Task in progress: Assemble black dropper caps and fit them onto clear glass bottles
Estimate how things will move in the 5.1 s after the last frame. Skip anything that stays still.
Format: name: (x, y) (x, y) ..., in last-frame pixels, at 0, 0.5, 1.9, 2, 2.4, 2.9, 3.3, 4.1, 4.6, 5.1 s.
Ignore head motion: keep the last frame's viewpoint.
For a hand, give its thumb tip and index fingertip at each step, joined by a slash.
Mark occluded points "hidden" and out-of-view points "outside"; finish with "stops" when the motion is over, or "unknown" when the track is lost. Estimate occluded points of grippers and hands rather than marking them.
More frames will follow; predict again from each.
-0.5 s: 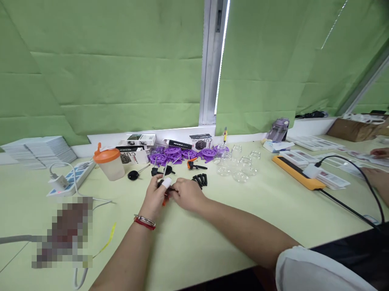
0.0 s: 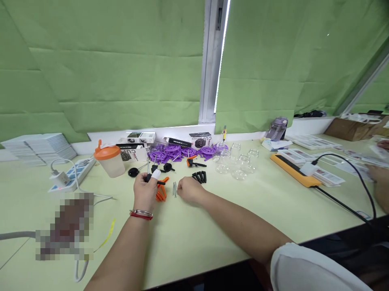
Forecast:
black cap with metal rod: (150, 178) (153, 177) (141, 177) (140, 177) (140, 177) (140, 177) (146, 177) (173, 185) (178, 190) (170, 185)
orange plastic lever: (165, 179) (165, 179) (165, 179) (165, 179) (165, 179) (163, 181) (174, 170) (193, 172) (185, 183) (178, 179)
left hand: (159, 170)/(151, 176) (165, 177)/(152, 174) (152, 171)/(145, 175) (151, 171)/(143, 174) (151, 171)/(143, 175) (151, 171)/(144, 175) (157, 173)/(149, 173) (182, 189)/(179, 178) (187, 197)/(182, 180) (168, 177)/(171, 173)
right hand: (180, 191)/(180, 192) (177, 195)/(177, 190) (179, 193)/(178, 189) (179, 193)/(177, 189) (172, 188)/(171, 189) (159, 189)/(165, 191) (177, 175)/(179, 178) (198, 173)/(199, 179) (192, 184)/(193, 187) (189, 180)/(187, 184)

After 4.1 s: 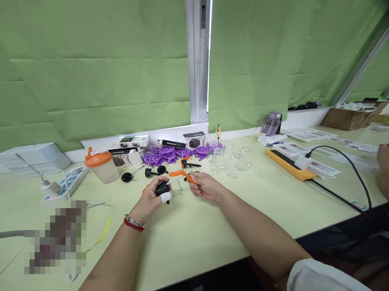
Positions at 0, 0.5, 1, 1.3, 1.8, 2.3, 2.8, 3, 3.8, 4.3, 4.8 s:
black cap with metal rod: (162, 189) (167, 194) (159, 189) (147, 184) (145, 183) (145, 183) (147, 184) (150, 185) (180, 200) (179, 200) (174, 197)
orange plastic lever: (183, 174) (175, 186) (169, 182) (153, 175) (150, 174) (150, 175) (152, 176) (157, 178) (189, 195) (188, 196) (177, 190)
thin metal pin: hidden hidden hidden hidden hidden hidden (181, 162) (177, 160) (177, 183) (177, 185) hidden
left hand: (172, 193)/(169, 181) (178, 200)/(173, 183) (158, 181)/(161, 176) (143, 178)/(145, 173) (140, 177)/(142, 173) (140, 178)/(142, 174) (142, 177)/(144, 175) (147, 178)/(150, 177) (178, 189)/(184, 191) (177, 189)/(182, 189) (171, 186)/(176, 187)
right hand: (188, 175)/(190, 181) (182, 186)/(184, 189) (181, 182)/(179, 186) (175, 193)/(176, 194) (172, 198)/(173, 193) (170, 196)/(173, 191) (185, 171)/(185, 170) (182, 166)/(181, 164) (174, 175)/(177, 174) (174, 180)/(176, 180) (172, 202)/(171, 196)

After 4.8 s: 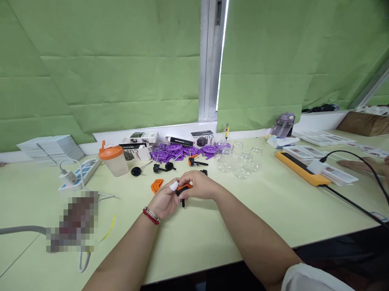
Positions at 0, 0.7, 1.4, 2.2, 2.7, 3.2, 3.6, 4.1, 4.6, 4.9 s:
black cap with metal rod: (182, 192) (184, 197) (168, 184) (160, 180) (163, 181) stops
orange plastic lever: (185, 186) (180, 180) (175, 174) (167, 171) stops
black plastic nozzle: (205, 172) (205, 172) (205, 172) (186, 181) (178, 187) stops
left hand: (180, 181)/(185, 183) (185, 189)/(189, 192) (178, 180)/(173, 181) (171, 176)/(165, 178) (174, 177)/(167, 179) (174, 176)/(168, 179) (176, 183)/(168, 179) stops
right hand: (180, 197)/(179, 191) (183, 198)/(180, 201) (205, 172)/(209, 173) (188, 182)/(187, 181) (181, 189)/(179, 189) stops

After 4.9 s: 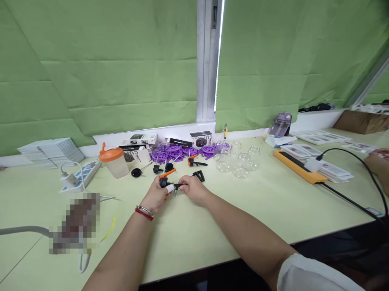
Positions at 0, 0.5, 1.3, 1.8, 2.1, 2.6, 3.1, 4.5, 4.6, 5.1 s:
black cap with metal rod: (163, 183) (162, 182) (163, 169) (166, 169) (169, 170) (170, 171) (170, 171) (169, 174) (169, 176) (171, 181)
orange plastic lever: (169, 173) (169, 171) (160, 169) (163, 175) (165, 177) (169, 182) (169, 183) (168, 176) (167, 178) (164, 201)
black plastic nozzle: (177, 187) (175, 185) (176, 191) (178, 192) (177, 194) (176, 195) (177, 194) (176, 194) (176, 194) hidden
left hand: (177, 185)/(168, 179) (166, 173)/(163, 174) (172, 178)/(161, 162) (184, 199)/(164, 159) (186, 203)/(168, 161) (187, 206)/(169, 161) (186, 206)/(171, 163) (183, 201)/(171, 165) (183, 201)/(171, 166) (172, 187)/(168, 170)
right hand: (181, 188)/(178, 188) (179, 188)/(176, 188) (170, 185)/(169, 188) (174, 184)/(171, 185) (174, 184)/(171, 188) (173, 185)/(171, 189) (173, 185)/(172, 189) (174, 185)/(170, 190) (174, 184)/(171, 191) (185, 171)/(186, 174)

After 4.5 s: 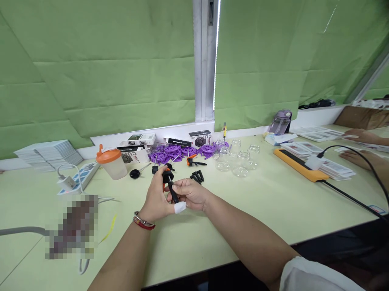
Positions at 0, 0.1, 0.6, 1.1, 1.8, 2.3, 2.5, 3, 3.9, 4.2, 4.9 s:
black cap with metal rod: (167, 175) (167, 177) (168, 183) (173, 187) (173, 201) (175, 205) stops
orange plastic lever: (165, 178) (165, 180) (161, 203) (165, 202) (162, 212) stops
small metal screw: hidden hidden hidden hidden (187, 190) (186, 193) (186, 191) (186, 189) (177, 190) hidden hidden
left hand: (182, 202)/(169, 166) (182, 202)/(168, 167) (170, 189)/(166, 171) (166, 191)/(176, 175) (174, 183)/(177, 190) (177, 184)/(179, 193) (176, 183)/(179, 193) (177, 186)/(180, 193) (178, 186)/(185, 192) (178, 186)/(184, 194) (180, 188)/(184, 195)
right hand: (171, 186)/(168, 192) (172, 186)/(169, 193) (184, 172)/(185, 175) (177, 187)/(175, 180) (193, 182)/(189, 182) (186, 195)/(187, 193) (187, 193)/(187, 193) (186, 191)/(187, 192) (175, 196)/(175, 193) (175, 199)/(175, 196) (176, 203)/(177, 196)

